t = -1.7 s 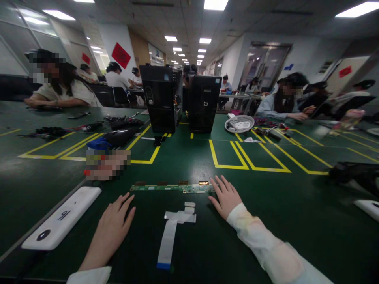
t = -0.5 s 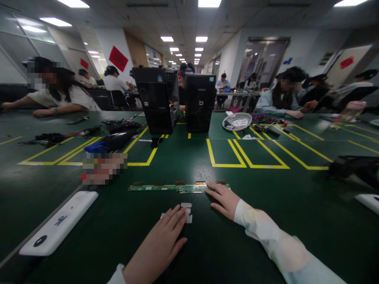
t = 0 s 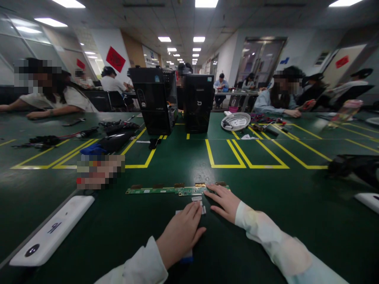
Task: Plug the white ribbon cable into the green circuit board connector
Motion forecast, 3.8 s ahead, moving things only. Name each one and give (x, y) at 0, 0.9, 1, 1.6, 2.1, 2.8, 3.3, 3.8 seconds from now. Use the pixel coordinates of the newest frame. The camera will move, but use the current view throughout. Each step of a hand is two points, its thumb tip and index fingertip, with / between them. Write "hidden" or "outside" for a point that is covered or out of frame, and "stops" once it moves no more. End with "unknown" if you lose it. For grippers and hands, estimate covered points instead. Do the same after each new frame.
white ribbon cable: (191, 215) (190, 212) (190, 213) (190, 213) (189, 213) (190, 214) (185, 221) (184, 221)
left hand: (205, 229)/(205, 207) (203, 223)/(205, 206) (203, 224)/(205, 206) (205, 222)/(204, 205) (203, 220)/(204, 205) (203, 220)/(204, 203) (196, 210)/(202, 202) (154, 226)/(159, 213)

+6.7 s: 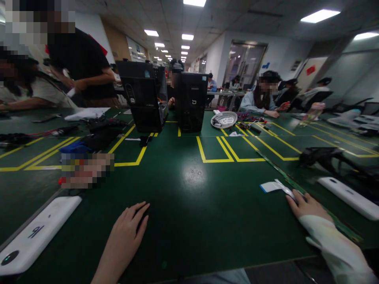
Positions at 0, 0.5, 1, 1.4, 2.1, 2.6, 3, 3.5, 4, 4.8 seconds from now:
white ribbon cable: (272, 186) (272, 173) (273, 173) (273, 177) (215, 192) (155, 234) stops
long green circuit board: (285, 182) (292, 177) (292, 177) (289, 175) (289, 175) (289, 175) (289, 175) (289, 175) (289, 175) (293, 181)

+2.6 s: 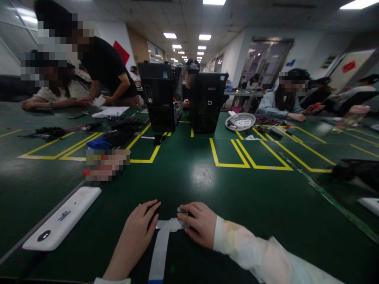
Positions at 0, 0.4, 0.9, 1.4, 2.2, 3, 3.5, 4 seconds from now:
long green circuit board: (320, 189) (320, 189) (320, 189) (320, 189) (325, 198) (294, 200) (240, 184) (188, 188)
right hand: (187, 231)/(177, 216) (189, 231)/(178, 216) (189, 242)/(179, 215) (263, 176)/(269, 168) (311, 201)/(317, 201) (333, 256)/(321, 231) (278, 214)/(272, 196) (226, 206)/(222, 191)

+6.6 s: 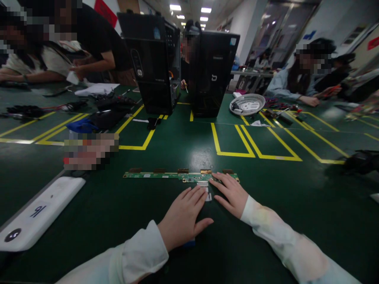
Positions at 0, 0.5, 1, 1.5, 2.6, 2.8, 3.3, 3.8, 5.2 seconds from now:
left hand: (213, 222)/(209, 194) (214, 220)/(209, 193) (217, 219)/(209, 193) (216, 220)/(209, 193) (216, 217)/(208, 192) (216, 219)/(208, 191) (218, 217)/(207, 190) (221, 217)/(207, 190) (140, 210)/(138, 193)
right hand: (215, 196)/(209, 181) (215, 196)/(209, 181) (215, 196)/(209, 181) (215, 196)/(209, 181) (216, 197)/(209, 182) (216, 198)/(209, 182) (216, 198)/(209, 182) (216, 198)/(209, 181) (208, 207)/(199, 188)

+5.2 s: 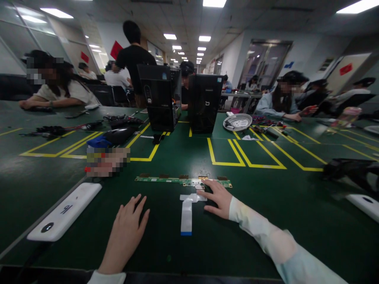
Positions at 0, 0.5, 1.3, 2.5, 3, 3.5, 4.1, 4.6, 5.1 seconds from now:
white ribbon cable: (188, 206) (193, 207) (280, 221) (300, 188) (301, 195) (251, 200) (174, 219) (167, 224) (166, 224)
long green circuit board: (184, 181) (189, 182) (278, 196) (318, 190) stops
right hand: (205, 208)/(197, 192) (208, 208)/(202, 194) (303, 231)/(291, 215) (318, 201)/(324, 201) (319, 203)/(323, 204) (271, 206)/(262, 196) (193, 214)/(185, 204) (188, 228)/(179, 207) (193, 226)/(183, 201)

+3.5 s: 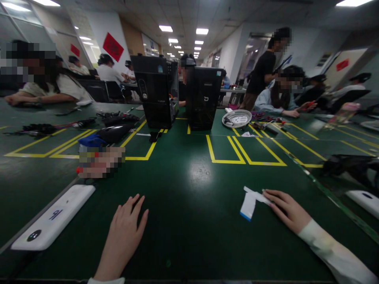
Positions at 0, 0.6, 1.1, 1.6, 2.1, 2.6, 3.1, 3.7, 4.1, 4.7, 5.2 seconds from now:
white ribbon cable: (251, 198) (172, 221) (165, 227) stops
long green circuit board: (324, 191) (324, 191) (324, 191) (324, 191) (324, 191) (325, 192) (309, 195) (259, 190) (216, 186) (181, 183) (180, 183)
right hand: (272, 205)/(263, 195) (192, 215)/(185, 205) (188, 230)/(178, 208) (193, 229)/(183, 202) (290, 176)/(306, 177) (305, 185)/(320, 193) (317, 207)/(322, 202) (271, 207)/(267, 193) (222, 202)/(220, 187) (184, 199)/(187, 183) (216, 193)/(210, 183)

